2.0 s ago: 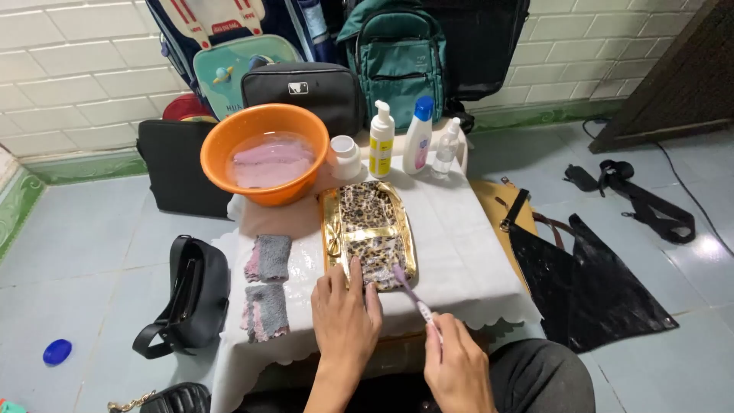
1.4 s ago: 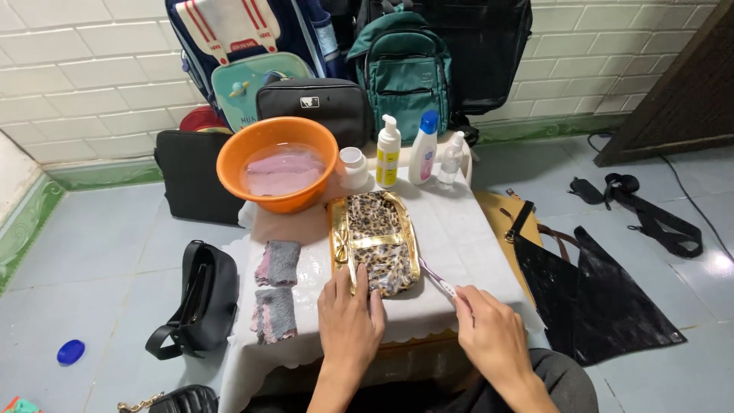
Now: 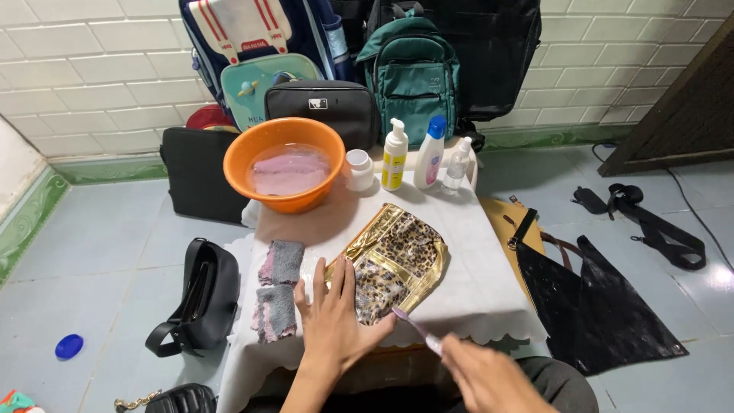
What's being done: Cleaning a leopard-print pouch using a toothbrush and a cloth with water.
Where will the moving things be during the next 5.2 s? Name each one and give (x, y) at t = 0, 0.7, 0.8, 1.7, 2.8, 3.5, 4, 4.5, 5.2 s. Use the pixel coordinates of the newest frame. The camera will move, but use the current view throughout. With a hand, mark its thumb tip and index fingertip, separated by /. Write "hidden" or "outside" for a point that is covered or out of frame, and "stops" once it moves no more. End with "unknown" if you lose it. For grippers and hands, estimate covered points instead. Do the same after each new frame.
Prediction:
purple and white toothbrush: (427, 336) (448, 289) (431, 308) (395, 316) (392, 287) (397, 296) (381, 302) (389, 315) (407, 279)
left hand: (394, 318)/(342, 263) (389, 321)/(338, 263) (391, 318)/(339, 262) (377, 308)/(333, 264) (373, 310)/(335, 268) (370, 315)/(330, 262) stops
right hand: (452, 358)/(452, 364) (464, 304)/(463, 310) (451, 337)/(448, 336) (416, 327)/(411, 330) (409, 304)/(404, 299) (424, 313)/(411, 303) (398, 316)/(398, 311) (416, 330)/(406, 321) (427, 296)/(425, 295)

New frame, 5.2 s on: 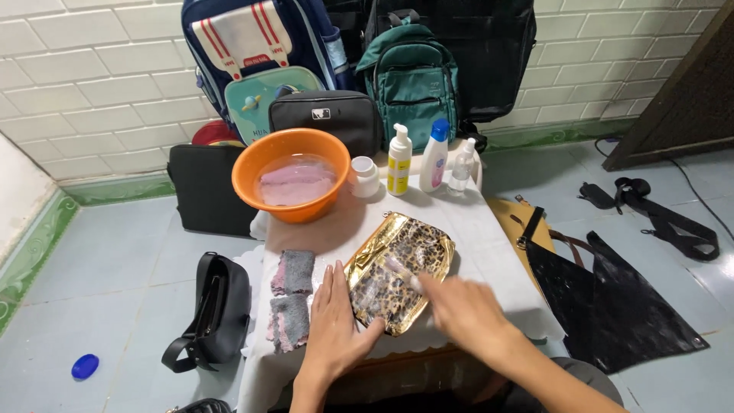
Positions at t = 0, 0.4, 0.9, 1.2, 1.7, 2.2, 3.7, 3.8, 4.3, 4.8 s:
purple and white toothbrush: (414, 281) (415, 314) (413, 324) (433, 296) (428, 284) (414, 261) (443, 292) (453, 265) (447, 308) (445, 339)
left hand: (379, 320)/(337, 265) (379, 321)/(337, 265) (381, 320)/(339, 264) (381, 317)/(350, 264) (385, 310)/(362, 270) (389, 311)/(364, 271) (388, 309)/(361, 269) (390, 308)/(361, 269) (395, 313)/(364, 271) (405, 321)/(363, 273)
right hand: (436, 297)/(433, 296) (431, 325)/(423, 324) (431, 328)/(425, 335) (440, 294)/(445, 300) (445, 303)/(433, 288) (422, 266)/(422, 273) (468, 311)/(457, 304) (473, 288)/(466, 273) (477, 330)/(466, 321) (467, 365)/(468, 362)

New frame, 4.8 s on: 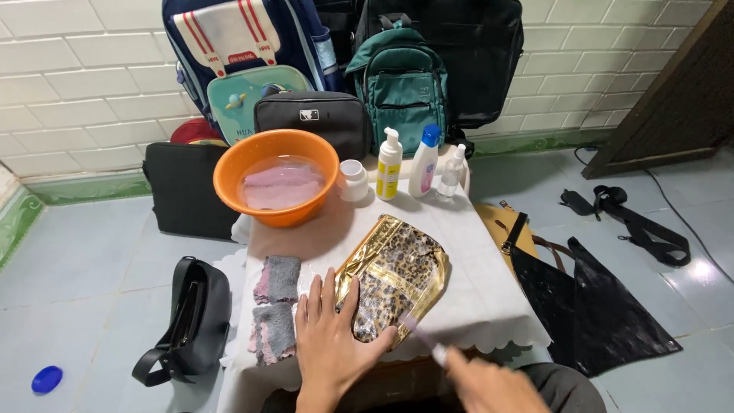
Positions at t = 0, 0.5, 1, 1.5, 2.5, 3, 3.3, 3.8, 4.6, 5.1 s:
purple and white toothbrush: (435, 348) (440, 307) (408, 291) (373, 310) (412, 280) (405, 268) (408, 274) (406, 270) (395, 265) (391, 260)
left hand: (395, 330)/(352, 280) (384, 320)/(348, 279) (370, 321)/(323, 279) (343, 320)/(318, 291) (347, 323)/(335, 291) stops
right hand: (457, 375)/(458, 371) (455, 327)/(456, 332) (430, 309)/(417, 286) (389, 321)/(396, 323) (422, 290)/(429, 299) (413, 273)/(413, 277) (424, 280)/(419, 285) (418, 278)/(417, 280) (411, 291)/(407, 277) (392, 282)/(397, 267)

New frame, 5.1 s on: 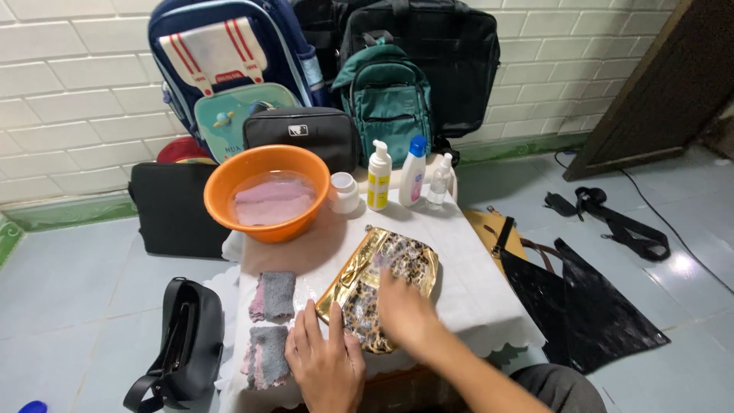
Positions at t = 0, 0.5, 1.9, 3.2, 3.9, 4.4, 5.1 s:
purple and white toothbrush: (384, 271) (390, 265) (421, 291) (437, 357) (437, 289) (447, 267) (445, 235)
left hand: (347, 336)/(334, 305) (351, 335)/(336, 306) (382, 335)/(334, 308) (383, 338)/(334, 308) stops
right hand: (387, 292)/(390, 277) (397, 291)/(399, 280) (444, 323)/(433, 291) (465, 381)/(469, 379) (458, 319)/(455, 291) (471, 273)/(467, 276) (463, 226)/(459, 234)

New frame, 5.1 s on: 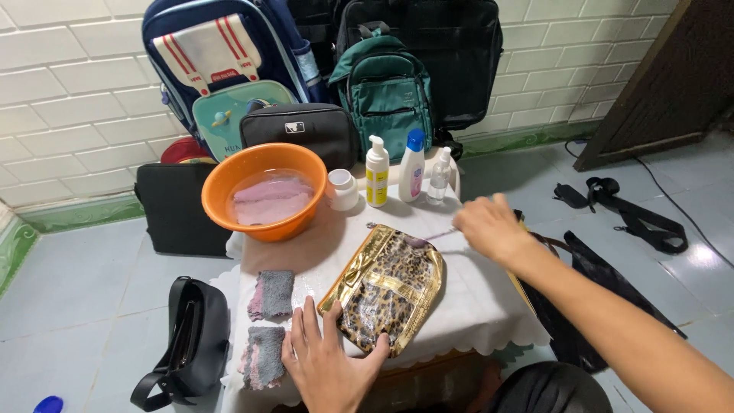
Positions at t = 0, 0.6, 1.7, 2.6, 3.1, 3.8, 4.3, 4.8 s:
purple and white toothbrush: (447, 233) (447, 241) (389, 311) (379, 331) (385, 325) (402, 295) (409, 291) (395, 303)
left hand: (384, 342)/(338, 309) (386, 341)/(336, 307) (375, 343)/(331, 303) (359, 339)/(327, 299) (357, 340)/(336, 301) (371, 350)/(338, 295) (380, 350)/(342, 286) (368, 332)/(338, 288)
right hand: (466, 224)/(462, 232) (479, 263)/(459, 240) (404, 317)/(401, 329) (404, 356)/(386, 326) (414, 343)/(388, 328) (428, 305)/(407, 296) (436, 304)/(412, 297) (406, 309)/(416, 333)

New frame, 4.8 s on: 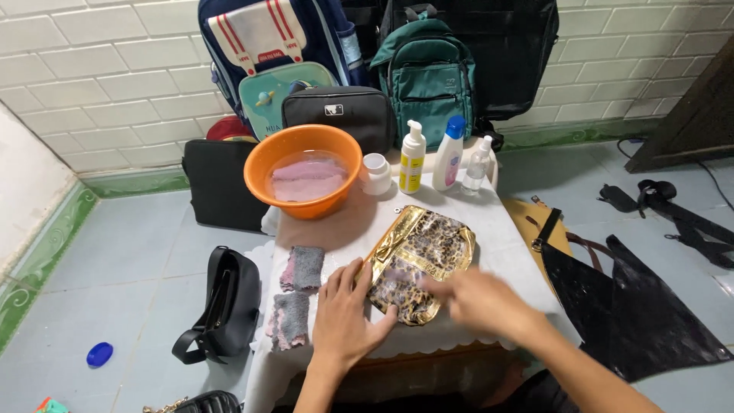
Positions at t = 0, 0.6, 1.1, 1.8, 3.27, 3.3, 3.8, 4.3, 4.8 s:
gold leopard-print pouch: (420, 264) (420, 262) (420, 263) (421, 260) (420, 264) (420, 263) (421, 263) (421, 263) (397, 240)
purple and white toothbrush: (422, 283) (439, 281) (427, 276) (418, 291) (448, 317) (458, 309) (446, 311) (452, 291) (479, 291)
left hand: (393, 309)/(366, 264) (397, 309)/(363, 259) (400, 312)/(364, 260) (398, 311)/(364, 258) (414, 314)/(360, 255) (414, 314)/(360, 254) (415, 317)/(362, 254) (389, 266)/(363, 255) (374, 254)/(384, 254)
right hand: (432, 290)/(441, 314) (470, 296)/(436, 284) (453, 289)/(432, 278) (444, 307)/(412, 294) (491, 341)/(456, 318) (492, 335)/(459, 314) (490, 334)/(442, 314) (489, 316)/(446, 287) (502, 331)/(482, 293)

